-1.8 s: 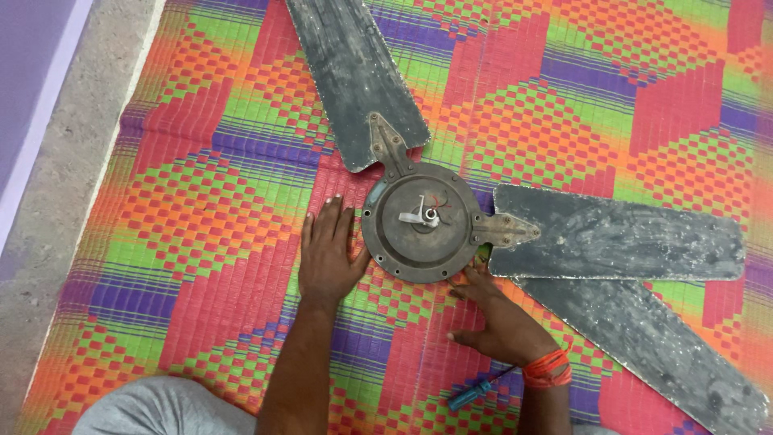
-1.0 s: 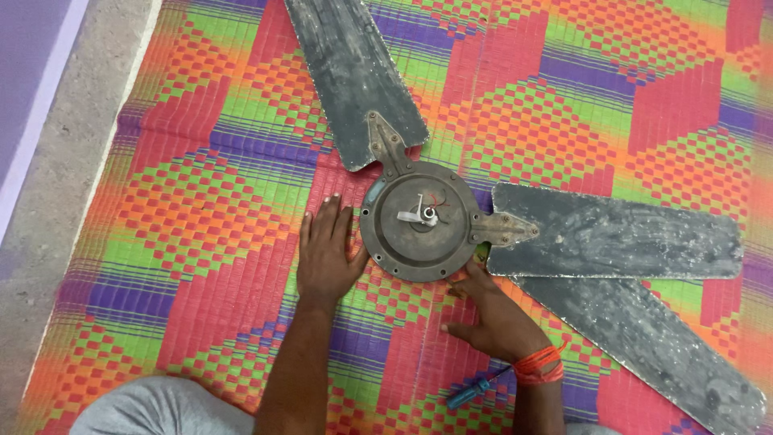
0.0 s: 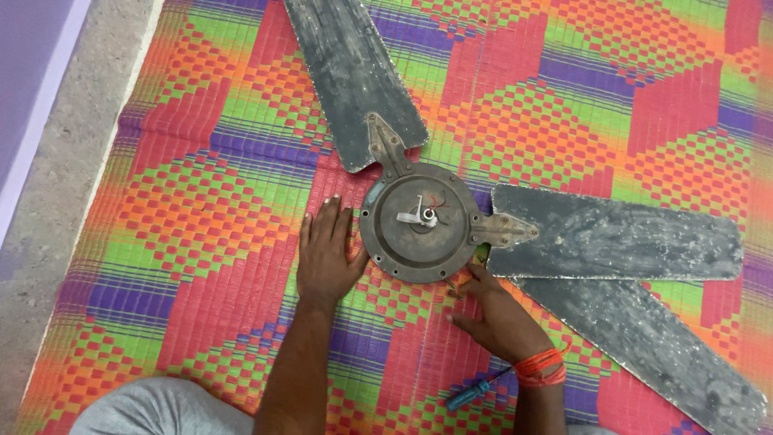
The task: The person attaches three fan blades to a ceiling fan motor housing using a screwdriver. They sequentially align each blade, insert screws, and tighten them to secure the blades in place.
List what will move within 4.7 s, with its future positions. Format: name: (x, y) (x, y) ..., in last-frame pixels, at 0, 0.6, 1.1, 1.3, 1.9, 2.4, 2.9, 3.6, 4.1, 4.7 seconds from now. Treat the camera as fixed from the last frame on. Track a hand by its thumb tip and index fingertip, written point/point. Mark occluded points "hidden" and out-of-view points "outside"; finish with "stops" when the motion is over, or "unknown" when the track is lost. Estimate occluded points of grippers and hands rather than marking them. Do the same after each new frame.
small metal screw: hidden (500, 246) (478, 216) stops
right hand: (451, 321)/(454, 292) (502, 250)/(508, 247) (487, 220)/(488, 219) (489, 221)/(488, 221) (480, 221)/(486, 217) (477, 219)/(484, 217) (476, 218)/(486, 215) (488, 222)/(488, 217) (482, 222)/(484, 214) (481, 223)/(484, 221)

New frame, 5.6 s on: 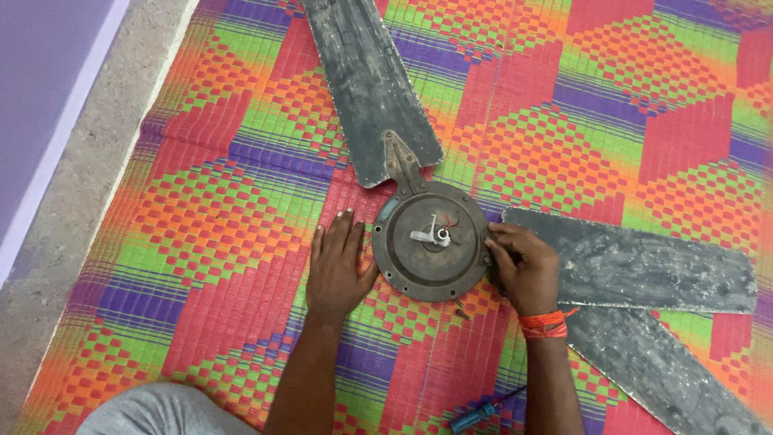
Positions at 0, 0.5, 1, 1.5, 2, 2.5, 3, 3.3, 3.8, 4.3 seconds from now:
right hand: (490, 242)/(495, 239) (494, 243)/(494, 240) (487, 243)/(495, 237) (487, 241)/(491, 236) (488, 239)/(496, 236) (496, 244)/(495, 234) (496, 268)/(501, 241) (493, 271)/(502, 238) (493, 269)/(507, 247) (505, 265)/(512, 240)

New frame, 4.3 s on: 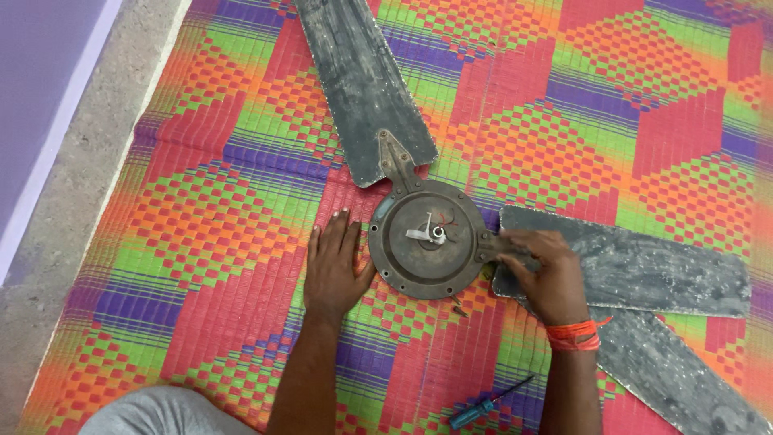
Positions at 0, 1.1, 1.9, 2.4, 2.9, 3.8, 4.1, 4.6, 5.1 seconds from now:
blue-handled screwdriver: (484, 406) (484, 406) (387, 352) (528, 268) (539, 261) (527, 263) (544, 222) (524, 236) (522, 238)
right hand: (502, 261)/(508, 236) (461, 339)/(480, 348) (391, 353)/(388, 356) (516, 277)/(530, 253) (545, 268)/(587, 253) (534, 266)/(593, 259) (552, 227)/(604, 201) (528, 236)/(565, 215) (521, 235)/(554, 220)

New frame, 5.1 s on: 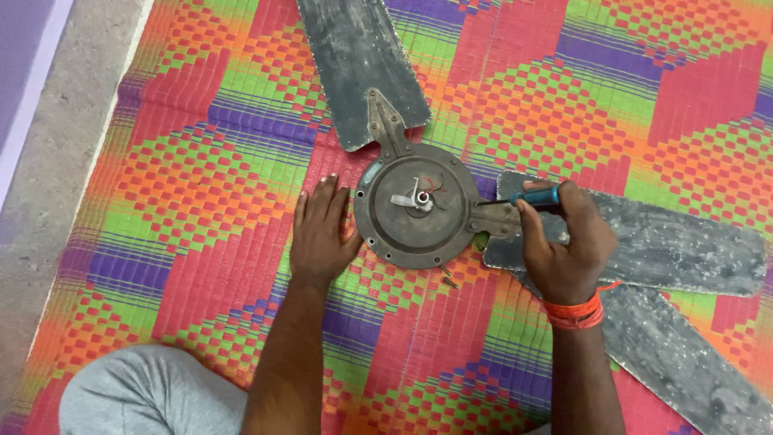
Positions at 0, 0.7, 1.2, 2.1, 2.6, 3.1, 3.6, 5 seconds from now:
blue-handled screwdriver: (521, 199) (495, 187) (500, 192) (503, 185) (508, 187) (510, 177) (505, 181) (504, 182)
right hand: (522, 200)/(558, 182) (491, 196)/(517, 162) (503, 201)/(515, 163) (505, 192)/(527, 170) (497, 176)/(529, 160) (500, 179)/(535, 151) (511, 186)/(528, 164) (491, 174)/(521, 156)

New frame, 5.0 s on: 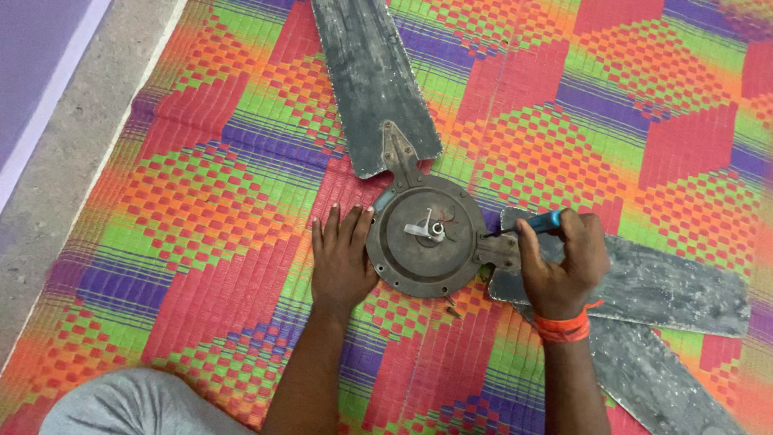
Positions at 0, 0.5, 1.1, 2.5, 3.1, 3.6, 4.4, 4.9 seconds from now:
blue-handled screwdriver: (527, 226) (533, 226) (528, 231) (529, 234) (520, 249) (524, 263) (524, 258) (532, 255)
right hand: (515, 218)/(550, 205) (532, 216)/(564, 200) (524, 221)/(555, 211) (529, 229)/(565, 205) (542, 255)/(547, 225) (544, 260)/(559, 260) (532, 254)/(551, 250) (551, 252)/(571, 243)

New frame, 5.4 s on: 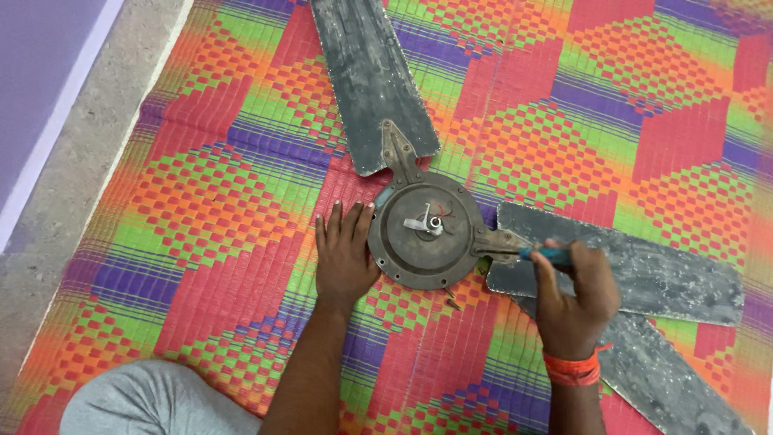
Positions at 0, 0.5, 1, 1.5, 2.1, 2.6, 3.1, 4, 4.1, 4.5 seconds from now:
blue-handled screwdriver: (529, 254) (513, 258) (525, 246) (522, 256) (527, 256) (529, 257) (532, 245) (522, 248) (527, 247) (536, 244)
right hand: (538, 251)/(567, 242) (497, 260)/(527, 244) (537, 256)/(558, 232) (536, 259)/(555, 254) (532, 247)/(559, 243) (541, 252)/(561, 244) (552, 252)/(565, 224) (530, 252)/(562, 230) (533, 251)/(570, 230) (543, 247)/(575, 231)

